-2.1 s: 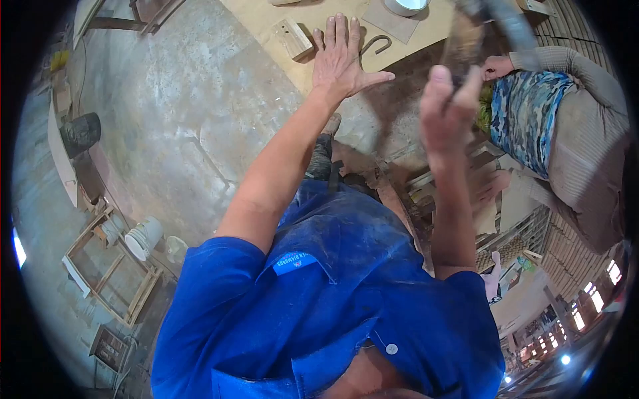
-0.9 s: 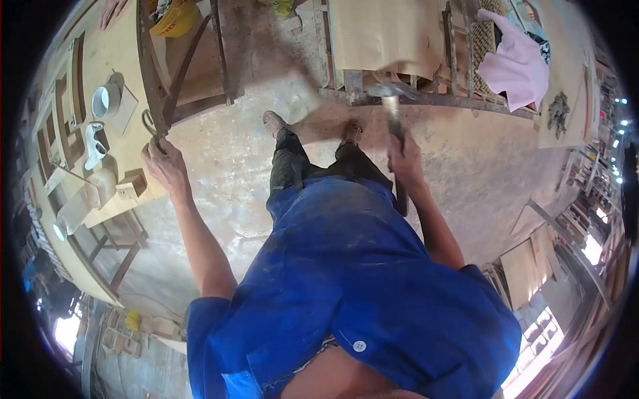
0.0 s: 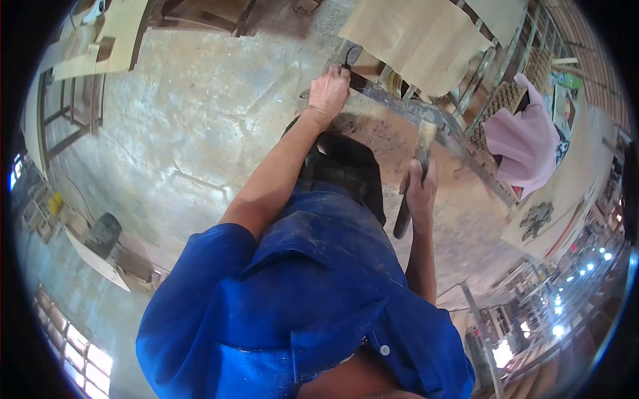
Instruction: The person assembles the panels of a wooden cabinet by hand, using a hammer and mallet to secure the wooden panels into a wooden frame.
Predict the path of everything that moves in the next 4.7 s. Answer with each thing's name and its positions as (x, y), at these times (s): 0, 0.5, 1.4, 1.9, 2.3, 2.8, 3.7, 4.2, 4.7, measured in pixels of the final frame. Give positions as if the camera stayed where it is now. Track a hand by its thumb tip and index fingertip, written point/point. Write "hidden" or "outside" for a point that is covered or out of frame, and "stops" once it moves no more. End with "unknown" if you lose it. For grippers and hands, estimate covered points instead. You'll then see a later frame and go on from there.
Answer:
claw hammer: (422, 155) (399, 75) (380, 67) (382, 57) (381, 52) (371, 65) (447, 145) (433, 145) (437, 145)
curved metal hook: (350, 57) (355, 61) (348, 62) (349, 53) (349, 52) (348, 60) (321, 27) outside hidden
left hand: (345, 80)/(342, 76) (336, 61)/(326, 54) (330, 59)/(322, 73) (327, 50)/(332, 65) (325, 51)/(330, 64) (326, 50)/(328, 63) (299, 36)/(316, 38) outside outside
right hand: (415, 159)/(414, 165) (399, 84)/(406, 82) (382, 81)/(392, 73) (383, 75)/(393, 69) (387, 71)/(397, 67) (382, 87)/(392, 79) (445, 160)/(440, 160) (429, 156)/(427, 149) (435, 159)/(435, 152)

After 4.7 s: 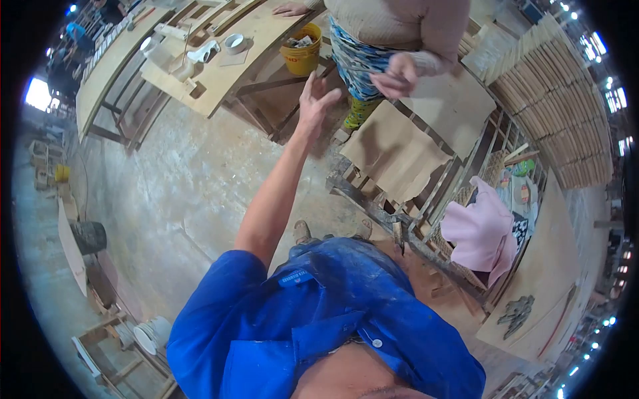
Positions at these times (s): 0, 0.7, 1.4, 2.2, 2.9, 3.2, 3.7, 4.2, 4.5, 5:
claw hammer: (399, 235) (247, 193) (162, 141) (118, 77) (148, 34) (210, 51) (375, 111) (387, 121) stops
left hand: (334, 89)/(317, 72) (205, 227)/(206, 223) (181, 254)/(183, 260) (110, 136)/(109, 136) (126, 113)/(128, 113) (153, 95)/(155, 96) (199, 100)/(199, 101) (200, 100)/(199, 101) (178, 109)/(178, 110) (147, 117)/(146, 121)
right hand: (396, 244)/(399, 243) (247, 212)/(247, 203) (158, 146)/(160, 147) (108, 84)/(114, 80) (119, 67)/(125, 63) (176, 64)/(182, 64) (343, 107)/(346, 113) (317, 104)/(329, 106) (228, 154)/(235, 161) (180, 109)/(185, 115)

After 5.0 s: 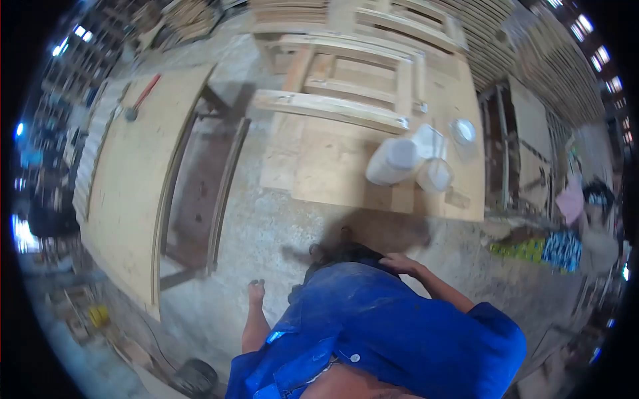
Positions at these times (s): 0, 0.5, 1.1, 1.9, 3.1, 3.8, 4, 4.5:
wooden side frame: (339, 82) (339, 82) (339, 82) (342, 60) (170, 83) (148, 113) stops
wooden side frame: (364, 68) (364, 68) (364, 68) (376, 62) (389, 89) (292, 66) (245, 86) (197, 130)
red-handled rubber mallet: (140, 100) (140, 100) (140, 100) (140, 100) (140, 100) (140, 100) (140, 100) (123, 109)
left hand: (263, 277)/(258, 279) (250, 275)/(247, 275) (165, 116)/(168, 112) (340, 16)/(349, 17) (375, 53)/(375, 50) (284, 31)/(301, 32) (247, 44)/(272, 43) (203, 113)/(202, 129)
right hand: (381, 262)/(383, 262) (254, 205)/(252, 201) (293, 97)/(294, 107) (300, 70)/(319, 85) (174, 64)/(159, 86) (161, 87)/(148, 98) (152, 89)/(142, 98) (136, 90)/(136, 96)

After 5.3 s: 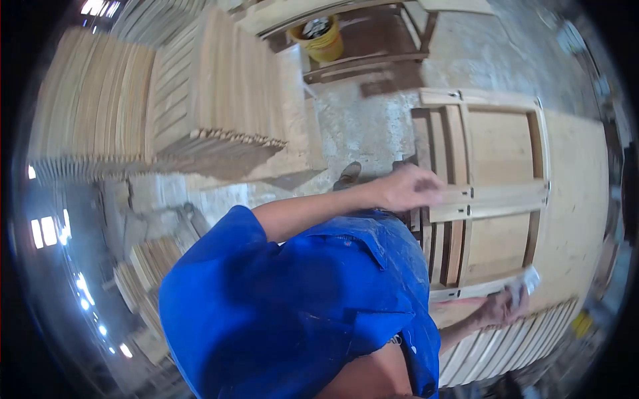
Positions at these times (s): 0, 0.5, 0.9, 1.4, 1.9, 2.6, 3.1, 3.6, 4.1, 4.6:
crumpled white rag: (524, 284) (269, 173) (217, 156) hidden hidden hidden hidden hidden hidden hidden
slatted wooden panel: (185, 85) (185, 85) (185, 85) (190, 88) (280, 76) (603, 185) (594, 156) (585, 154) (588, 154) (602, 153)
left hand: (438, 203)/(444, 189) (274, 172)/(274, 166) (196, 168)/(186, 167) (184, 155)/(162, 139) (192, 131)/(169, 109) unknown
right hand: (516, 292)/(524, 286) (319, 153)/(315, 145) (230, 82)/(237, 78) (192, 78)/(211, 46) (314, 83)/(330, 60) (618, 255)/(609, 241) (612, 212)/(601, 210) (612, 217)/(603, 212) (489, 303)/(476, 308) unknown

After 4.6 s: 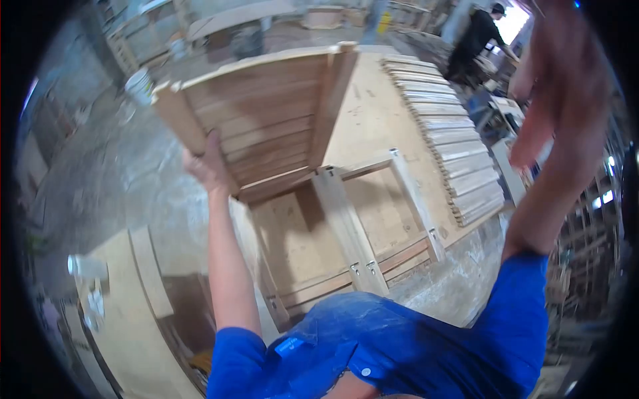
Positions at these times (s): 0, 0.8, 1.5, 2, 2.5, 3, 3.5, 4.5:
red-handled rubber mallet: (539, 115) (384, 216) (388, 227) stops
curved wooden rail: hidden hidden (487, 209) (476, 236) (391, 159) (168, 182) (221, 176) (198, 149)
curved wooden rail: hidden hidden (500, 214) (511, 234) (485, 248) (490, 223) (400, 131) (344, 113)
left hand: (216, 130)/(206, 133) (257, 198)/(221, 190) (420, 230)/(410, 212) (472, 246)/(466, 254) (412, 226)/(405, 218) (230, 191)/(220, 191) (239, 190)/(225, 188) (247, 182)/(219, 185)
right hand: (537, 55)/(533, 21) (388, 228)/(391, 231) (466, 221)/(476, 224) (472, 265)/(473, 263) (471, 278)/(465, 275) (472, 236)/(470, 230) (333, 166)/(341, 166) (312, 165)/(319, 159)

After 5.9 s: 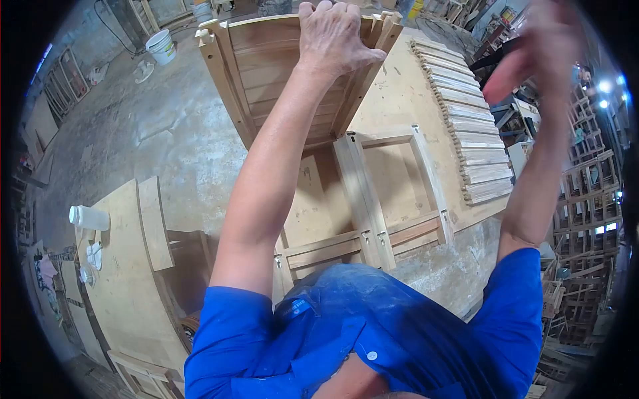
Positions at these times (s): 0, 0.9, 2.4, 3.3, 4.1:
red-handled rubber mallet: (519, 65) (375, 42) hidden hidden (477, 292)
slatted wooden panel: (290, 80) (301, 84) (333, 125) stops
curved wooden rail: (226, 90) (231, 110) hidden hidden hidden
left hand: (384, 57)/(355, 26) (254, 54)/(227, 49) outside unknown
right hand: outside outside (381, 212)/(376, 192) outside outside

